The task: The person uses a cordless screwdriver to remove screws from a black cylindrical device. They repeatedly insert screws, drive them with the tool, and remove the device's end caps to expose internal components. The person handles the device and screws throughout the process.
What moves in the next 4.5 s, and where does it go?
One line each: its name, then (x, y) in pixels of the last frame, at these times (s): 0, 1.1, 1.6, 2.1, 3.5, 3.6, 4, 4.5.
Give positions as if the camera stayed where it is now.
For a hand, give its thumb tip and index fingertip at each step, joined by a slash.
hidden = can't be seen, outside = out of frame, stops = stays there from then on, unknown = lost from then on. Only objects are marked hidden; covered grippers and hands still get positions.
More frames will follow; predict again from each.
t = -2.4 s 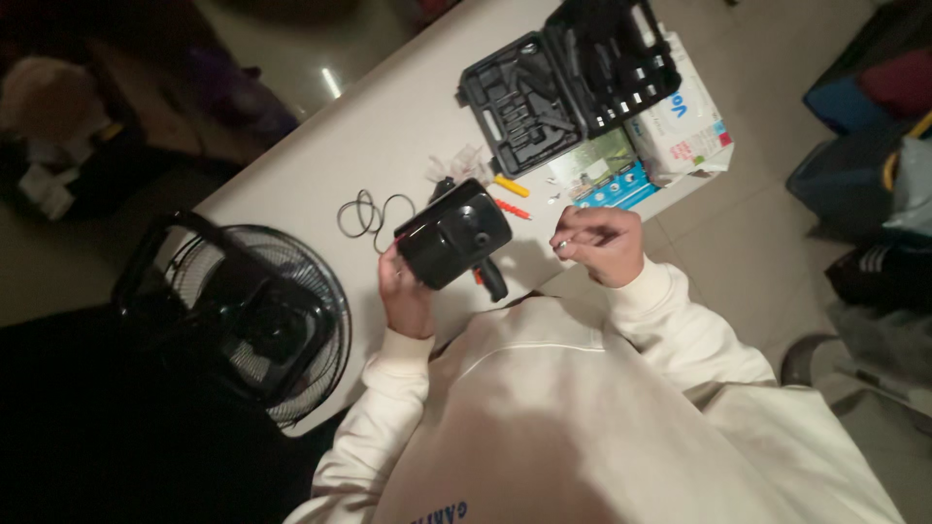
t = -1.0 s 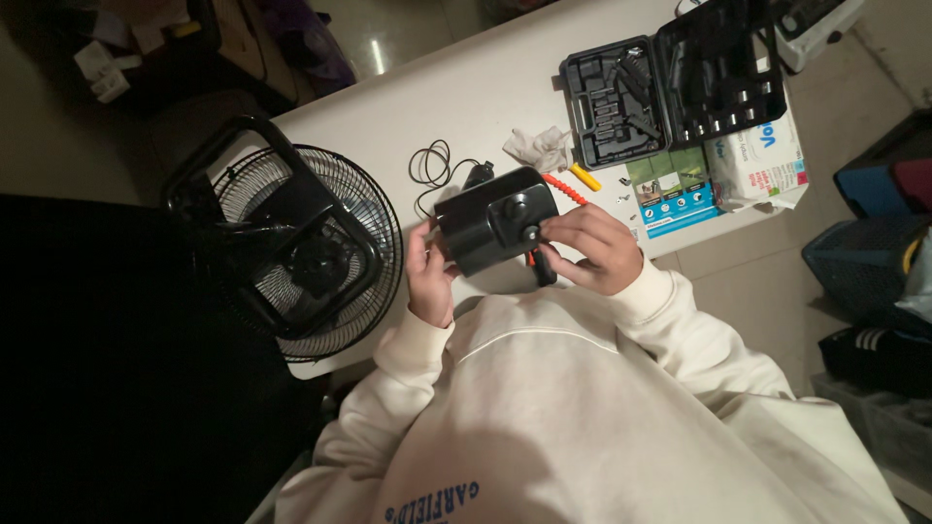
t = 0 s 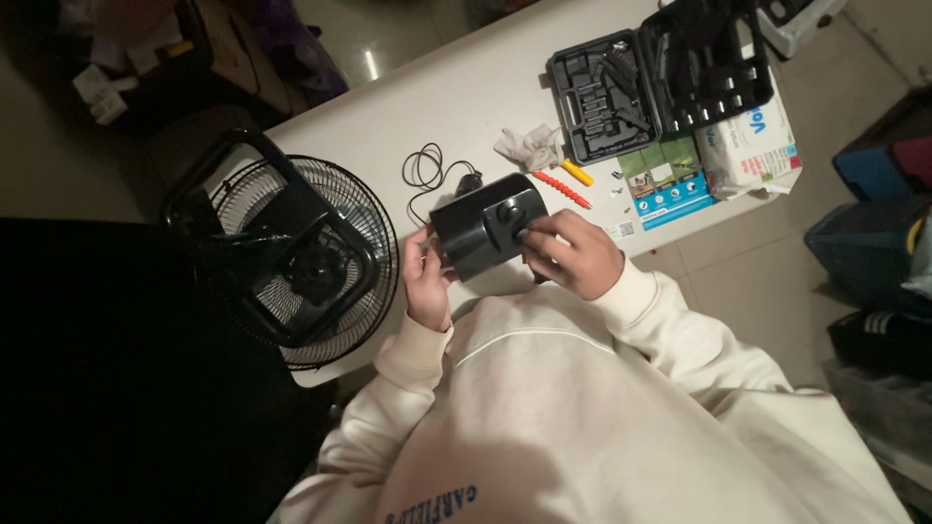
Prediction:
black cylindrical fan motor housing: (488, 226) (486, 221) (490, 219) (490, 221) (511, 228) (513, 231) stops
left hand: (434, 243)/(437, 225) (438, 233)/(436, 216) (446, 228)/(442, 214) (447, 230)/(442, 217) (461, 243)/(461, 227) (457, 241)/(462, 228) (462, 248)/(466, 230) (463, 252)/(467, 235)
right hand: (529, 255)/(526, 236) (623, 224)/(631, 219) (612, 227)/(619, 221) (625, 210)/(633, 197) (558, 245)/(564, 234) (560, 250)/(563, 239) (559, 256)/(571, 237) (559, 261)/(563, 248)

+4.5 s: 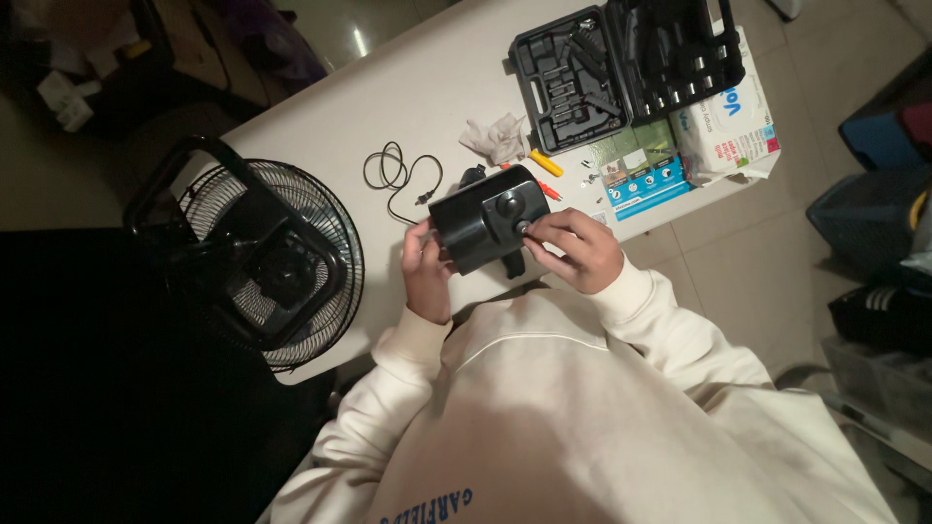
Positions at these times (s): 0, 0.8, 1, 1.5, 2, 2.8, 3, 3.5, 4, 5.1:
black cylindrical fan motor housing: (488, 218) (476, 218) (471, 217) (473, 217) (467, 219) (471, 218) (474, 219) (472, 219) (474, 227) (477, 227)
small metal screw: hidden hidden hidden hidden hidden (589, 244) (597, 251) (568, 254) (525, 236) (505, 243)
left hand: (435, 236)/(439, 218) (423, 235)/(425, 221) (419, 232)/(422, 220) (424, 236)/(422, 221) (418, 238)/(417, 221) (424, 233)/(422, 218) (423, 235)/(422, 220) (419, 235)/(421, 220) (422, 244)/(427, 230) (424, 249)/(428, 233)
right hand: (528, 242)/(530, 229) (519, 240)/(519, 225) (514, 245)/(521, 236) (609, 187)/(612, 181) (589, 190)/(584, 185) (590, 248)/(609, 243) (595, 262)/(607, 246) (580, 263)/(571, 246) (534, 244)/(536, 230) (515, 261)/(513, 251)

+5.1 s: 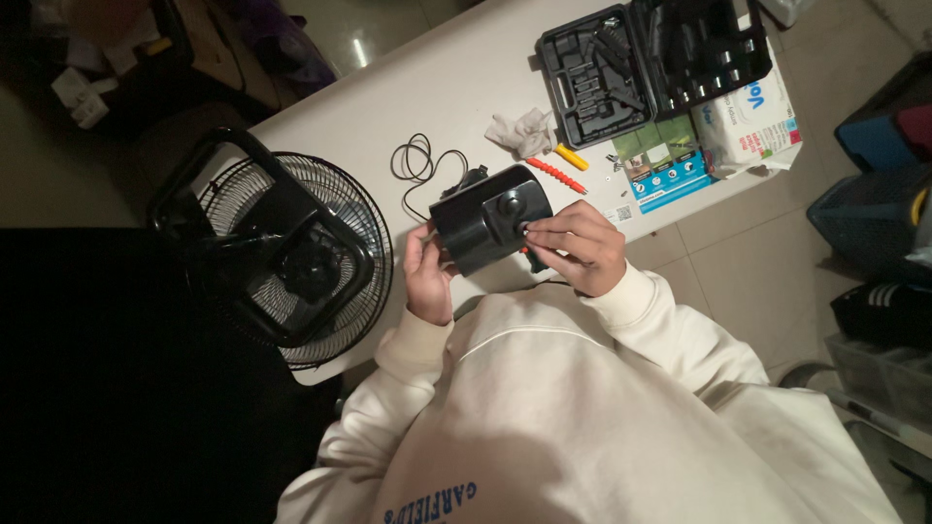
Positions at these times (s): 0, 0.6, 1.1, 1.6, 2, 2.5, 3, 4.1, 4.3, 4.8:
black cylindrical fan motor housing: (489, 218) (481, 221) (474, 225) (464, 212) (430, 225) (387, 223) (388, 215) (399, 213) stops
black and orange cordless screwdriver: (534, 259) (534, 259) (534, 259) (534, 259) (526, 234) (580, 223) (527, 252) (476, 285) (476, 282) (484, 274)
left hand: (436, 239)/(440, 224) (428, 241)/(434, 225) (425, 247)/(428, 233) (412, 239)/(411, 225) (381, 254)/(379, 237) (333, 260)/(327, 232) (337, 261)/(330, 229) (348, 254)/(343, 225) stops
right hand: (533, 247)/(532, 235) (526, 246)/(531, 220) (514, 244)/(516, 218) (510, 236)/(518, 203) (526, 257)/(549, 221) (580, 248)/(599, 206) (581, 276)/(565, 224) (548, 288)/(510, 263) (544, 289)/(511, 263) (545, 286)/(533, 264)

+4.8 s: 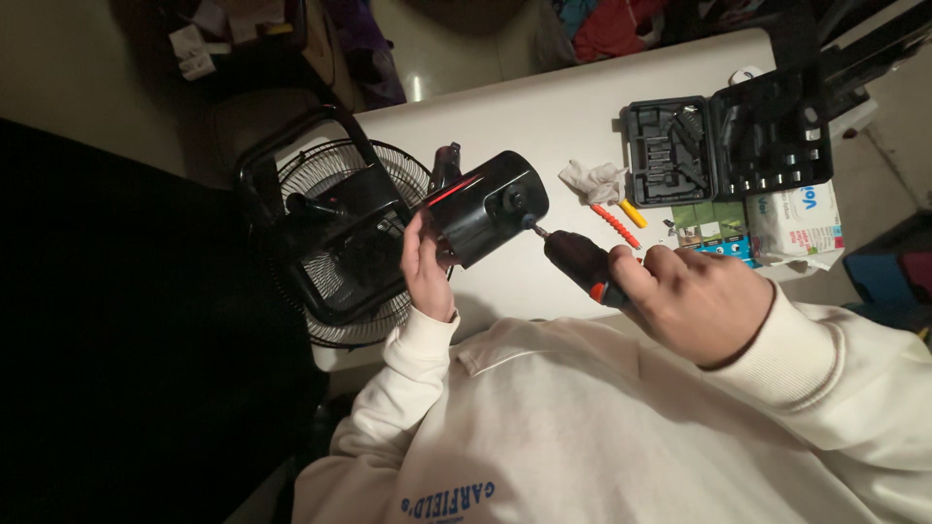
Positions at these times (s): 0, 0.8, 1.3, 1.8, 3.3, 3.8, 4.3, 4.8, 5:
black cylindrical fan motor housing: (484, 208) (484, 209) (487, 210) (491, 213) (471, 221) (485, 229) (504, 230) stops
black and orange cordless screwdriver: (585, 265) (588, 265) (589, 266) (589, 270) (565, 255) (562, 291) stops
left hand: (427, 234)/(428, 206) (428, 233)/(430, 208) (429, 234)/(429, 208) (434, 234)/(436, 208) (416, 250)/(415, 224) (426, 249)/(428, 222) (439, 248)/(444, 221) stops
right hand: (639, 290)/(636, 265) (639, 287)/(640, 262) (640, 284)/(642, 262) (635, 283)/(632, 263) (568, 273)/(577, 245) (561, 240)/(570, 219) (543, 262)/(546, 233) (549, 260)/(554, 241) (544, 263)/(555, 244)

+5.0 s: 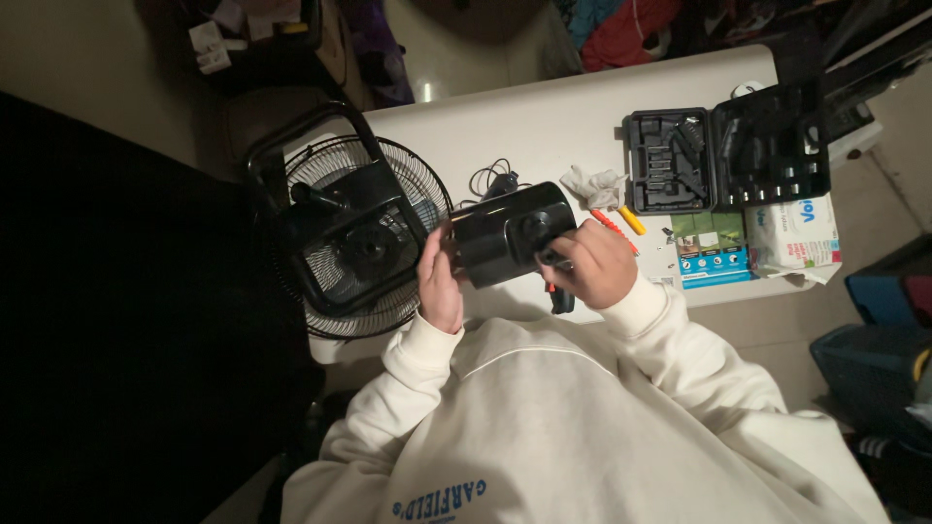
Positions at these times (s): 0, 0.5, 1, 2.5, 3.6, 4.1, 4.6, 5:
black cylindrical fan motor housing: (510, 233) (509, 232) (496, 222) (494, 197) (499, 205) (504, 207) (480, 210) (474, 222)
black and orange cordless screwdriver: (559, 293) (559, 293) (539, 270) (602, 237) (584, 241) (593, 251) (594, 251) (550, 266)
left hand: (443, 248)/(450, 221) (442, 246)/(451, 219) (433, 242)/(440, 214) (432, 211)/(439, 186) (439, 221)/(445, 197) (441, 221)/(447, 197) (422, 229)/(428, 209) (413, 231)/(425, 214)
right hand: (544, 262)/(556, 243) (564, 278)/(583, 231) (527, 283)/(554, 263) (648, 275)/(628, 237) (629, 275)/(619, 249) (647, 291)/(629, 246) (601, 270)/(601, 254) (542, 278)/(556, 264)

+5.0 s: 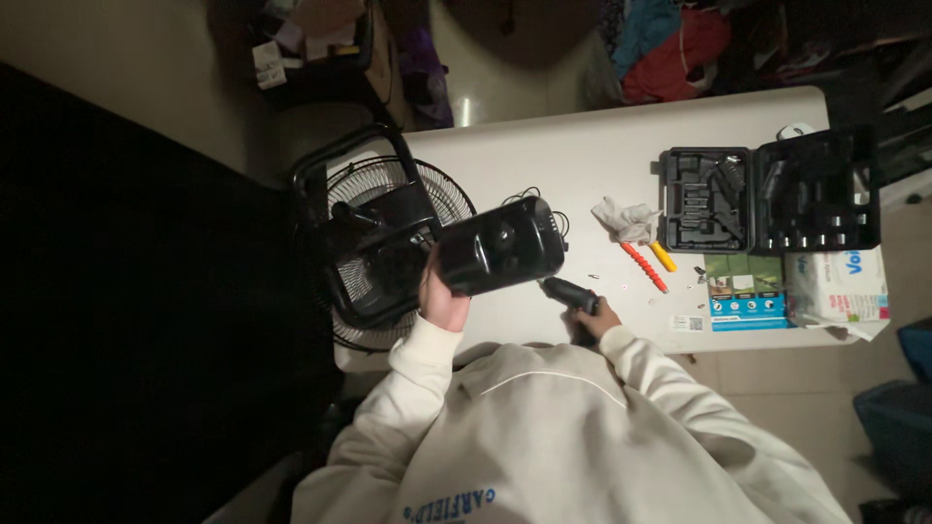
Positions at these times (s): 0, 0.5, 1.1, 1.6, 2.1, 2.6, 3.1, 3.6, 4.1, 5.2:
black cylindrical fan motor housing: (499, 246) (521, 257) (546, 268) (572, 260) (603, 241) (603, 220) (594, 230) (611, 214) (603, 213) (642, 207)
black and orange cordless screwdriver: (572, 295) (592, 343) stops
left hand: (439, 250)/(452, 235) (452, 250)/(473, 238) (476, 256)/(493, 241) (487, 275)/(472, 238) (522, 302)/(513, 264) (579, 339)/(561, 290) (568, 332)/(542, 280) (573, 338)/(553, 278) (550, 303)/(522, 247) (562, 334)/(519, 225)
right hand: (563, 306)/(579, 293) (567, 334)/(577, 244) (565, 317)/(570, 230) (599, 292)/(611, 198) (684, 248)/(653, 208) (671, 224)/(611, 187) (667, 223)/(605, 193) (682, 224)/(621, 184) (650, 249)/(619, 201) (696, 250)/(716, 178)

